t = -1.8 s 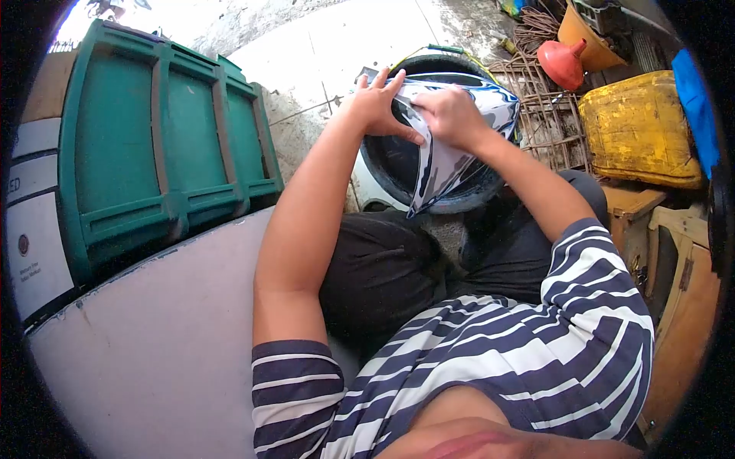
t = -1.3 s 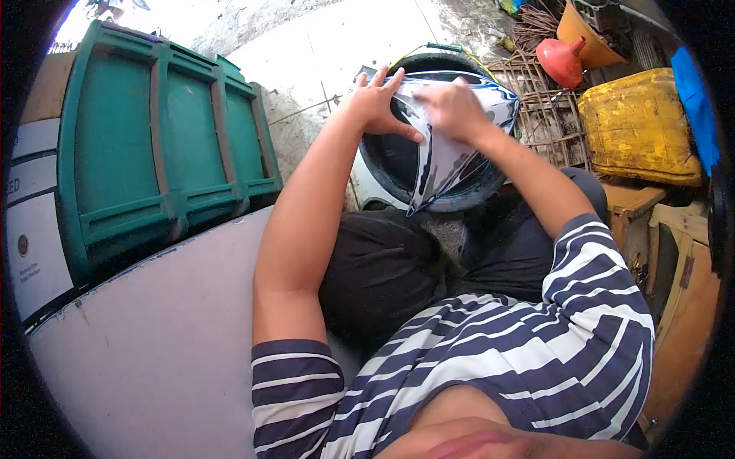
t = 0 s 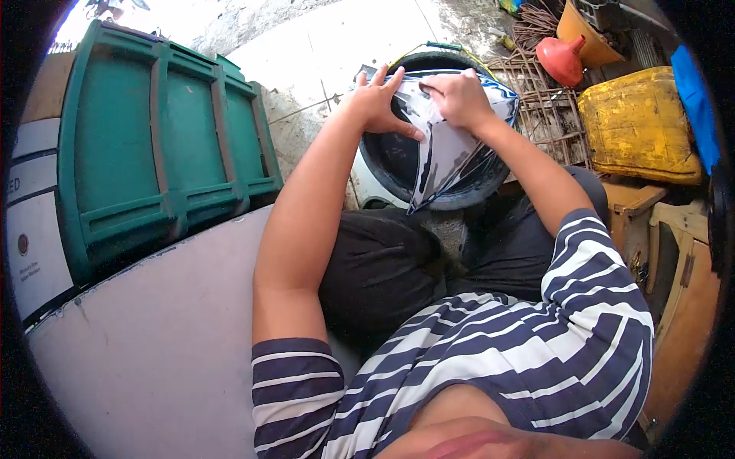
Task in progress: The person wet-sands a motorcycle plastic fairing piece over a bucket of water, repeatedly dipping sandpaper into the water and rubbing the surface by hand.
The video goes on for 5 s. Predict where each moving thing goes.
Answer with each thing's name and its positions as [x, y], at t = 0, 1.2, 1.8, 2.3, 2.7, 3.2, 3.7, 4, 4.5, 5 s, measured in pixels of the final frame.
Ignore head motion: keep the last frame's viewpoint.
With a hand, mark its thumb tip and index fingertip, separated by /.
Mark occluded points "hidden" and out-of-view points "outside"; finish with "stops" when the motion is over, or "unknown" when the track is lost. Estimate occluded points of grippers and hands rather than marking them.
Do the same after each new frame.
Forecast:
small reddish-brown sandpaper piece: [426, 88] [412, 106] [412, 107] [416, 108] [415, 106] [421, 102] [430, 95] [428, 98] [425, 99] [410, 118]
right hand: [430, 91]/[417, 82] [416, 110]/[412, 104] [416, 108]/[411, 103] [419, 109]/[415, 107] [419, 108]/[414, 102] [421, 106]/[418, 99] [430, 99]/[424, 96] [427, 102]/[423, 98] [429, 100]/[423, 97] [418, 119]/[410, 113]

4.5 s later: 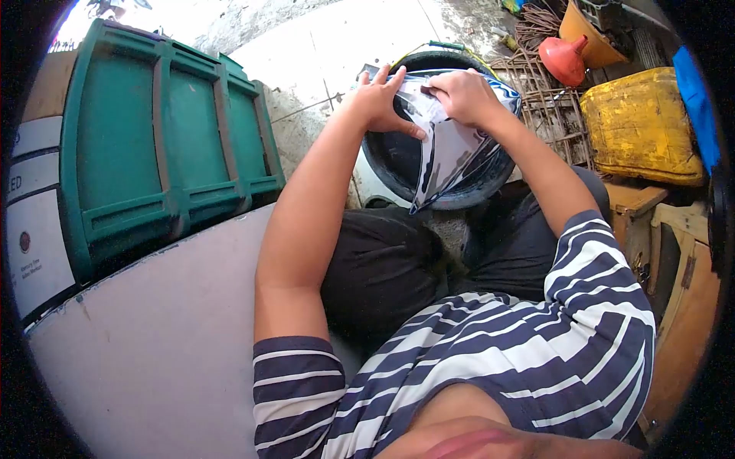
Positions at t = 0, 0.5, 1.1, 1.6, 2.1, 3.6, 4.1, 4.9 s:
white and blue motorcycle fairing: [450, 138] [450, 147] [450, 142] [454, 130] [459, 140] [422, 143] [427, 129] [428, 122]
small reddish-brown sandpaper piece: [428, 91] [413, 110] [420, 101] [466, 61] [496, 94] [512, 79] [473, 110] [450, 136]
right hand: [431, 91]/[426, 88] [421, 111]/[413, 105] [424, 103]/[415, 98] [472, 72]/[459, 58] [495, 110]/[486, 92] [505, 88]/[505, 75] [468, 101]/[463, 102] [448, 119]/[448, 122]

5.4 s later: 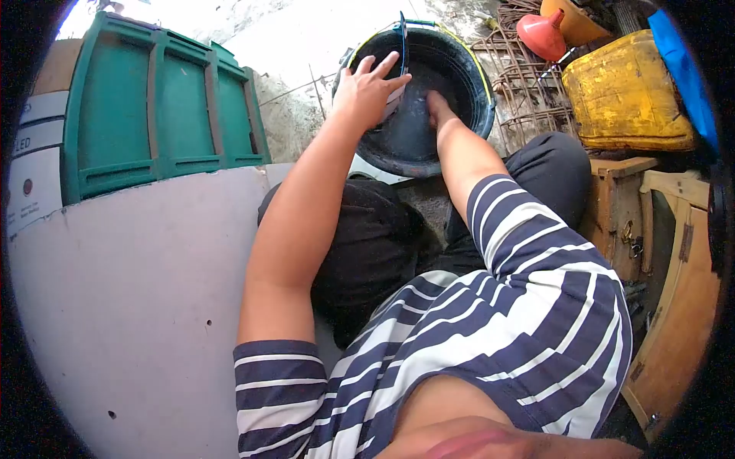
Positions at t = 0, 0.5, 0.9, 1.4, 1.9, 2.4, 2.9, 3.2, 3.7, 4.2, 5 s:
small reddish-brown sandpaper piece: [428, 107] [425, 101] [422, 95] [431, 91] [441, 87] [427, 79] hidden hidden hidden [431, 68] [431, 82]
left hand: [379, 101]/[408, 75] [382, 103]/[401, 83] [378, 108]/[402, 85] [376, 110]/[402, 85] [374, 110]/[402, 88] [375, 110]/[402, 85] [374, 110]/[401, 84] [375, 109]/[403, 85] [378, 112]/[404, 86] stops
right hand: [419, 90]/[411, 93] [431, 100]/[424, 102] [425, 78]/[419, 80] [440, 98]/[437, 99] [445, 70]/[434, 74] [433, 61]/[427, 63] [441, 100]/[439, 103] [437, 105]/[437, 109] [440, 102]/[435, 103] [437, 54]/[425, 55] [433, 65]/[423, 69]

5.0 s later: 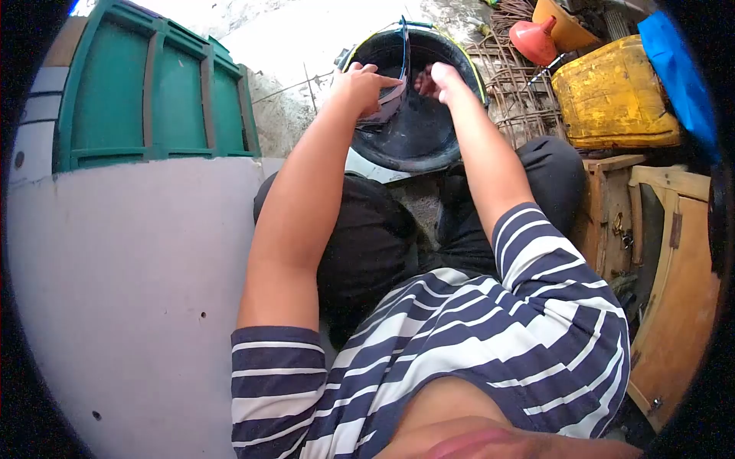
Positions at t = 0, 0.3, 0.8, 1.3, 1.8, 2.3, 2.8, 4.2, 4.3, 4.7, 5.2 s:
small reddish-brown sandpaper piece: [426, 83] [428, 80] [431, 76] [418, 30] [428, 52] [435, 73] [417, 30] [423, 52] [414, 57] [437, 75] [432, 85]
left hand: [373, 112]/[400, 84] [372, 103]/[403, 83] [372, 104]/[402, 83] [373, 107]/[402, 84] [372, 107]/[400, 83] [373, 108]/[403, 82] [368, 107]/[404, 82] [372, 99]/[401, 80] [371, 100]/[400, 77] [369, 105]/[398, 77] [349, 120]/[365, 65]
right hand: [428, 67]/[419, 70] [421, 105]/[422, 112] [433, 62]/[426, 63] [421, 12]/[413, 20] [423, 104]/[418, 110] [437, 55]/[429, 58] [414, 23]/[408, 27] [416, 33]/[410, 40] [406, 42]/[401, 49] [438, 57]/[432, 60] [426, 110]/[429, 112]

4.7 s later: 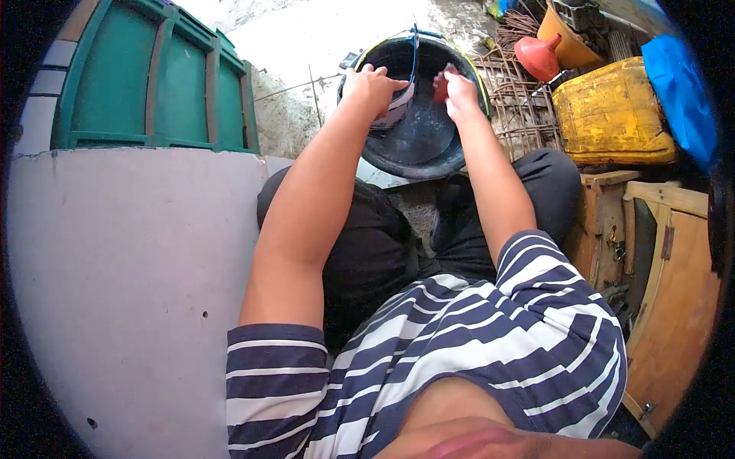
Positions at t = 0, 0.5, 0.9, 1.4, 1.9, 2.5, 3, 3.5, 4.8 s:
white and blue motorcycle fairing: [403, 99] [401, 103] [399, 107] [391, 120] [399, 107] stops
small reddish-brown sandpaper piece: [442, 85] [437, 94] [433, 103] [392, 94] [429, 123] hidden hidden [433, 101] hidden
left hand: [375, 110]/[406, 84] [356, 123]/[374, 70] [353, 123]/[354, 65] [358, 115]/[331, 78] [350, 84]/[330, 37] [361, 97]/[341, 46] [352, 93]/[335, 49] [345, 82]/[340, 48] [349, 120]/[334, 91]
right hand: [445, 67]/[439, 69] [426, 119]/[429, 121] [431, 89]/[425, 88] [384, 79]/[377, 78] [424, 107]/[422, 109] [437, 112]/[432, 119] [441, 107]/[427, 110] [445, 92]/[432, 87] [436, 106]/[434, 108]

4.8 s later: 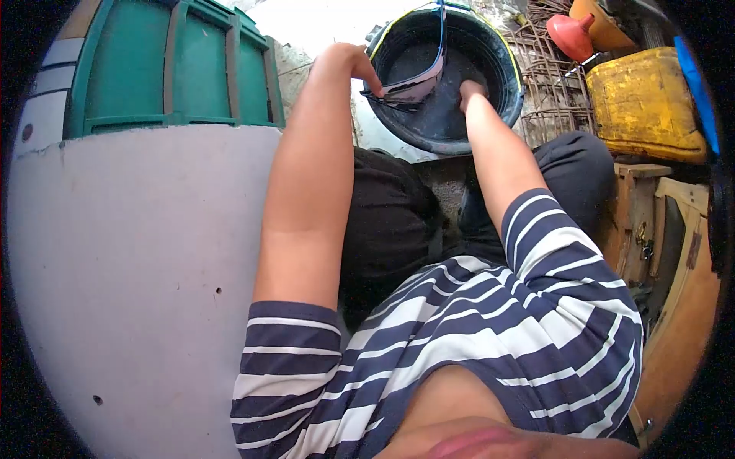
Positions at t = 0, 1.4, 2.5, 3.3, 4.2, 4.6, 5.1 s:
small reddish-brown sandpaper piece: hidden [466, 85] [430, 63] hidden [463, 63] [463, 84] [465, 71]
left hand: [376, 95]/[359, 65] [383, 79]/[356, 33] [388, 83]/[361, 35] [395, 92]/[384, 37] [392, 80]/[380, 28] [399, 75]/[380, 28] [399, 76]/[381, 30]
right hand: [467, 81]/[464, 83] [473, 73]/[463, 70] [430, 45]/[414, 50] [466, 83]/[461, 82] [463, 43]/[446, 43] [470, 70]/[461, 66] [477, 61]/[465, 55]

